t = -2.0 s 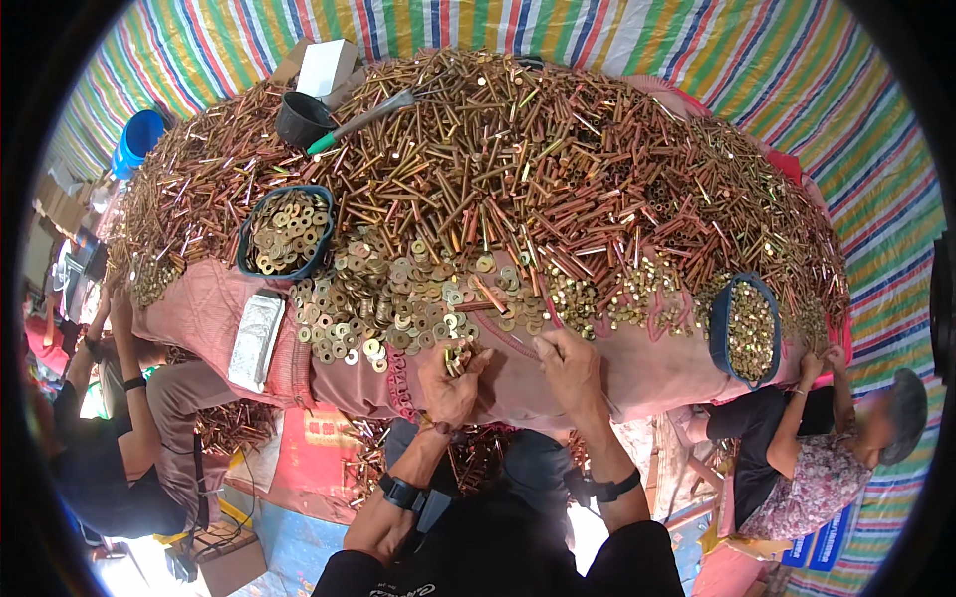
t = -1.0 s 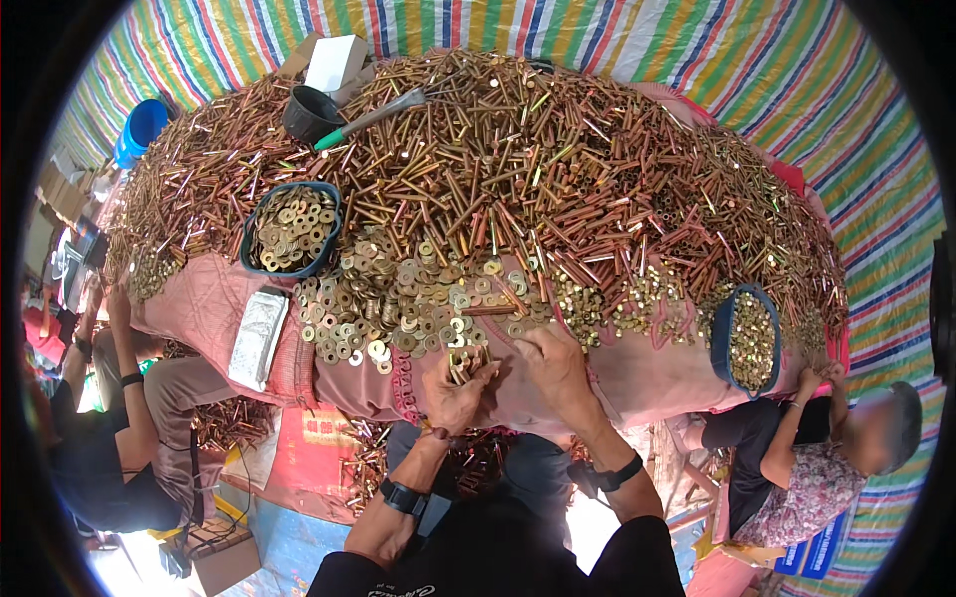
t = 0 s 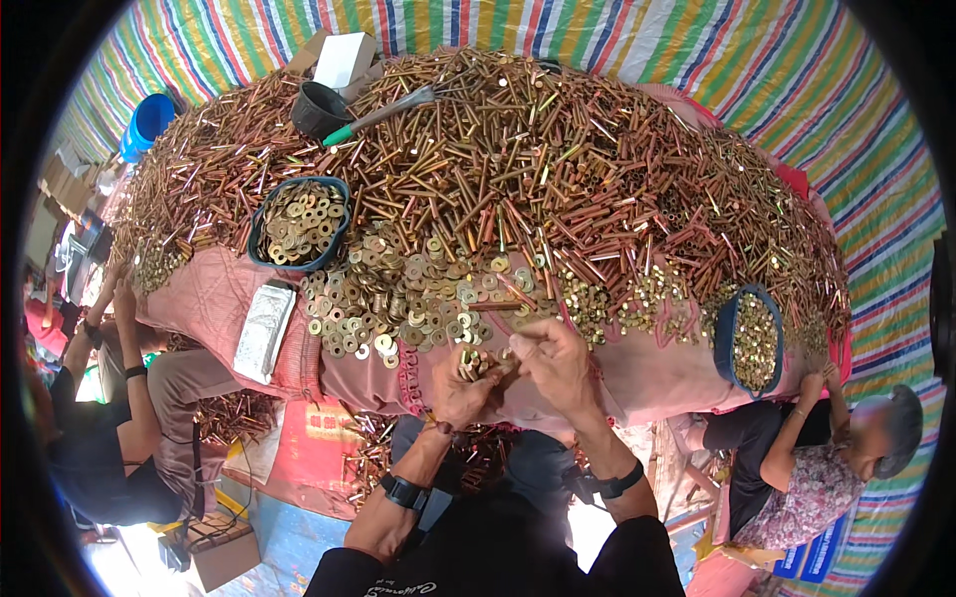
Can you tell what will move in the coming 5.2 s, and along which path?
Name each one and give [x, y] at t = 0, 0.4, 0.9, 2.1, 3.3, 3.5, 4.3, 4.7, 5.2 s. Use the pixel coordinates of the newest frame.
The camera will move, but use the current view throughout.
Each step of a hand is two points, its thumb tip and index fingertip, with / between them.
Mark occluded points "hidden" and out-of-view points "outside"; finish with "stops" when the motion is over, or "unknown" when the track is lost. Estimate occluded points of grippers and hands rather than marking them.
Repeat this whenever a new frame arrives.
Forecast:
copper-coloured metal sleeve: [515, 293] [504, 290] [515, 318] hidden hidden hidden hidden hidden hidden
right hand: [515, 340]/[520, 335] [516, 303]/[526, 300] [525, 328]/[527, 293] [516, 358]/[510, 328] [520, 353]/[516, 337] [524, 357]/[518, 343] [516, 360]/[525, 350] [508, 363]/[510, 348] [500, 373]/[511, 353]

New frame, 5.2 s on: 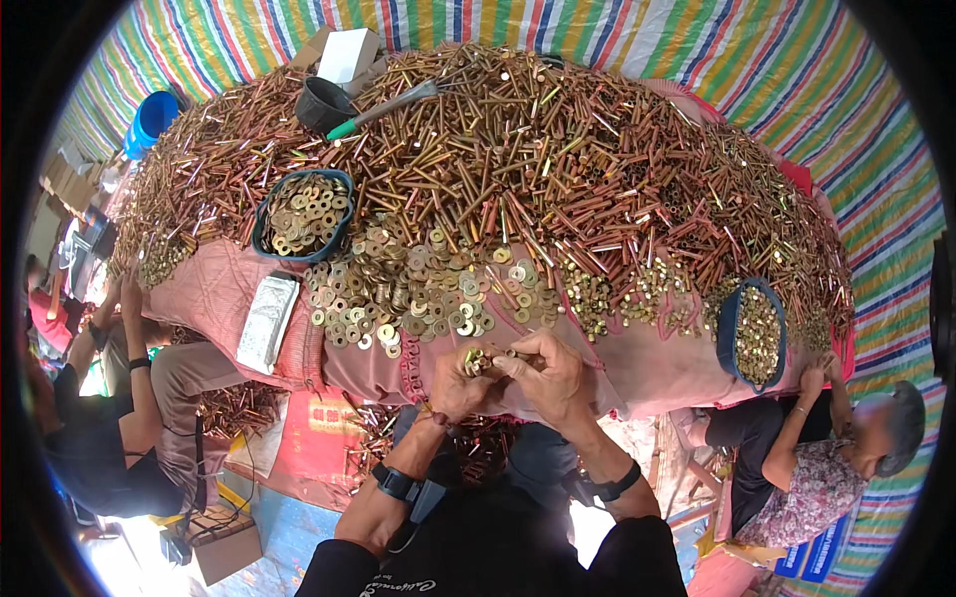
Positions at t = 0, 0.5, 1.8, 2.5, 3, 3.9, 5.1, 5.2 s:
copper-coloured metal sleeve: [502, 290] [502, 290] [502, 290] [502, 290] [502, 290] [502, 290] [523, 329] [509, 334]
left hand: [495, 373]/[499, 361] [497, 370]/[499, 360] [501, 368]/[499, 360] [494, 349]/[490, 330] [506, 358]/[500, 344] [506, 364]/[506, 350] [505, 365]/[507, 341] [504, 363]/[503, 338]
right hand: [502, 363]/[513, 343] [499, 363]/[516, 346] [522, 354]/[523, 340] [530, 324]/[525, 307] [529, 324]/[527, 309] [522, 334]/[526, 334] [523, 335]/[519, 303] [518, 339]/[513, 313]

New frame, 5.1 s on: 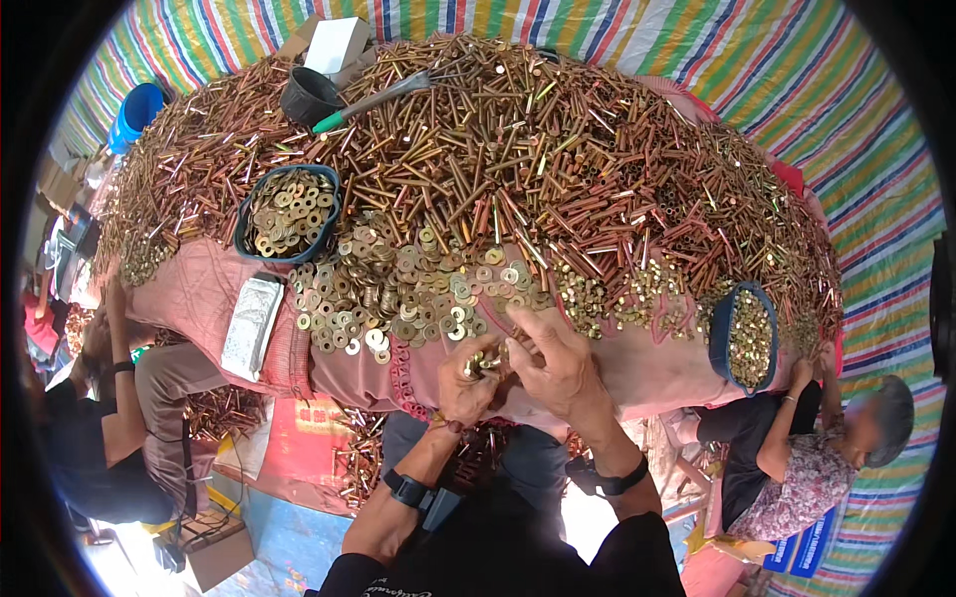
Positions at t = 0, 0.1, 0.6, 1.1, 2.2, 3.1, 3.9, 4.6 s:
bunch of brass bolts: [478, 364] [477, 366] [474, 368] [473, 369] [472, 367] [466, 362] [443, 363] [409, 353]
copper-coloured metal sleeve: [520, 337] [505, 342] [501, 355] [500, 356] [498, 359] [531, 360] hidden hidden
pink table cloth: [642, 373] [642, 373] [642, 373] [642, 373] [642, 373] [642, 373] [611, 377] [585, 382]
left hand: [497, 369]/[499, 344] [496, 367]/[495, 342] [497, 363]/[498, 349] [496, 363]/[499, 351] [498, 364]/[499, 360] [500, 359]/[492, 355] [474, 352]/[466, 351] [439, 344]/[435, 351]
right hand: [518, 341]/[515, 309] [513, 345]/[507, 318] [561, 320]/[562, 310] [543, 341]/[545, 327] [505, 360]/[513, 339] [551, 339]/[560, 338] [502, 412]/[502, 402] [463, 455]/[461, 443]

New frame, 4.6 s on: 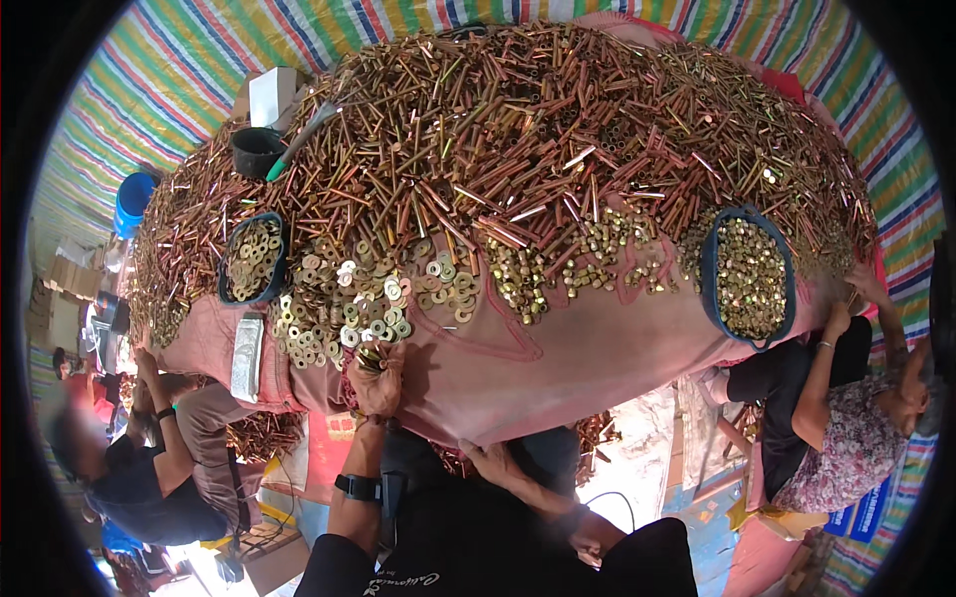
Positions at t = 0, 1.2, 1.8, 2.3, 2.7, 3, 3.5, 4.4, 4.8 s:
bunch of brass bolts: [372, 357] [434, 350] [428, 353] [416, 353] [414, 355] [399, 342] [423, 356] [436, 339] [435, 341]
pink table cloth: [575, 355] [475, 399] [483, 389] [487, 384] [481, 403] [496, 364] stops
left hand: [399, 344]/[397, 350] [434, 358]/[429, 342] [436, 360]/[429, 349] [431, 358]/[422, 350] [420, 355]/[420, 344] [421, 341]/[418, 336] [442, 342]/[435, 339] [461, 335]/[450, 330] [459, 336]/[449, 335]
right hand: [461, 444]/[463, 432] [322, 389]/[331, 371] [306, 389]/[313, 387] [299, 390]/[300, 381] [301, 434]/[298, 415] [348, 416]/[346, 399] [484, 321]/[490, 316] [460, 301]/[467, 318] [448, 314]/[456, 327]

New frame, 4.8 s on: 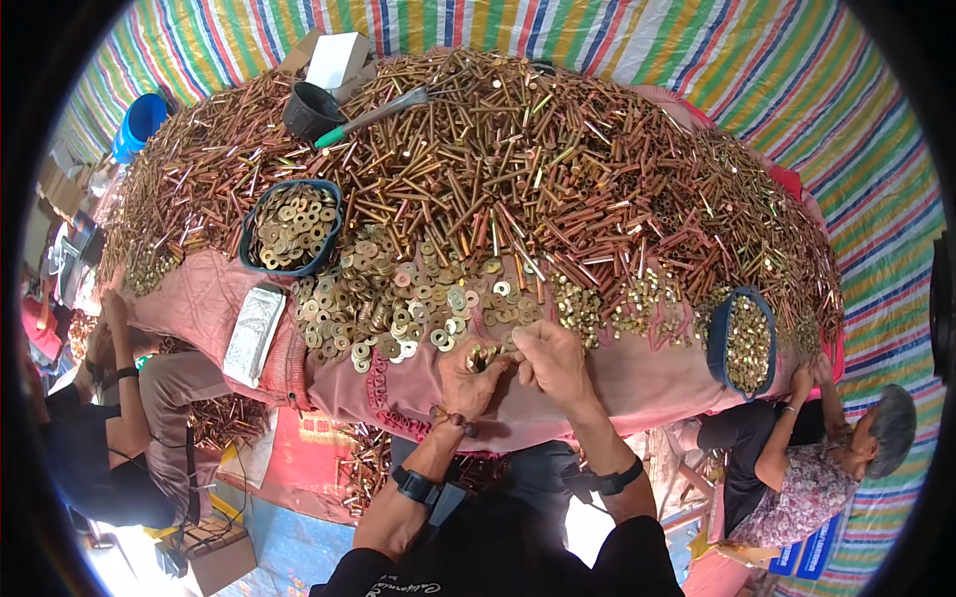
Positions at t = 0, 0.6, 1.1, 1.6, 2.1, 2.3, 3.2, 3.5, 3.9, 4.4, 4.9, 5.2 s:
shiny brass sleeve: hidden hidden [542, 327] [515, 338] [518, 338] [518, 338] hidden hidden hidden hidden hidden hidden
right hand: [518, 335]/[516, 348] [521, 283]/[529, 275] [567, 303]/[565, 306] [512, 320]/[521, 298] [523, 312]/[531, 288] [524, 315]/[534, 293] [545, 325]/[547, 314] [556, 291]/[560, 293] [553, 297]/[556, 296] [547, 317]/[541, 313] [533, 337]/[523, 326] [528, 342]/[520, 327]

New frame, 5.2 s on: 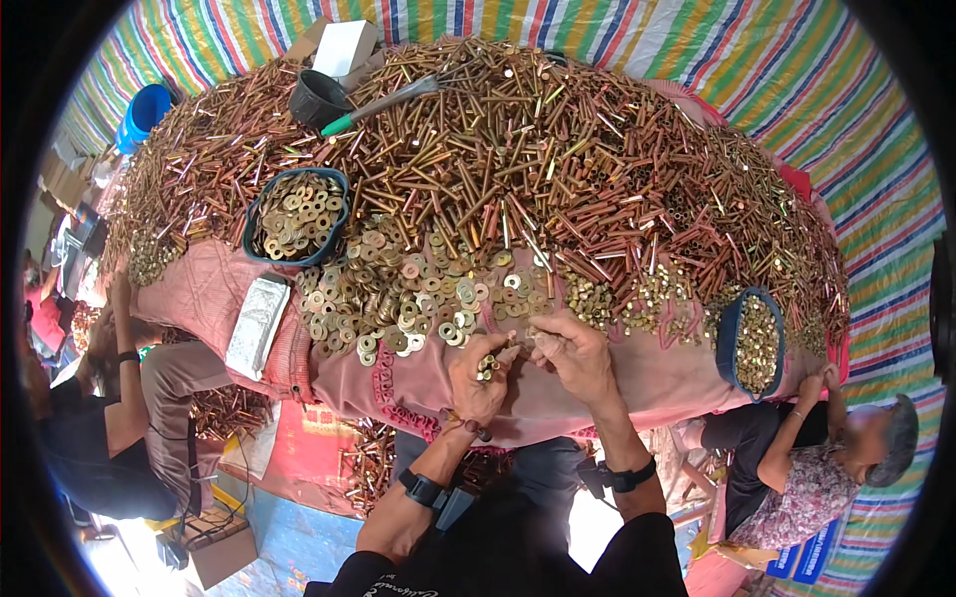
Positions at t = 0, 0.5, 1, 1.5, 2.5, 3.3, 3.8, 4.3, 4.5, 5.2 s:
left hand: [513, 350]/[505, 338] [510, 354]/[508, 341] [509, 355]/[506, 345] [506, 358]/[507, 346] [504, 359]/[505, 348] [505, 362]/[508, 348] [505, 361]/[507, 350] [510, 353]/[501, 334] [509, 354]/[491, 323] [507, 350]/[504, 325]
right hand: [538, 338]/[530, 321] [519, 341]/[517, 333] [511, 341]/[520, 326] [520, 340]/[519, 326] [512, 346]/[522, 330] [509, 353]/[523, 341] [511, 350]/[522, 337] [544, 332]/[545, 328] [541, 360]/[538, 360] [553, 307]/[554, 302]

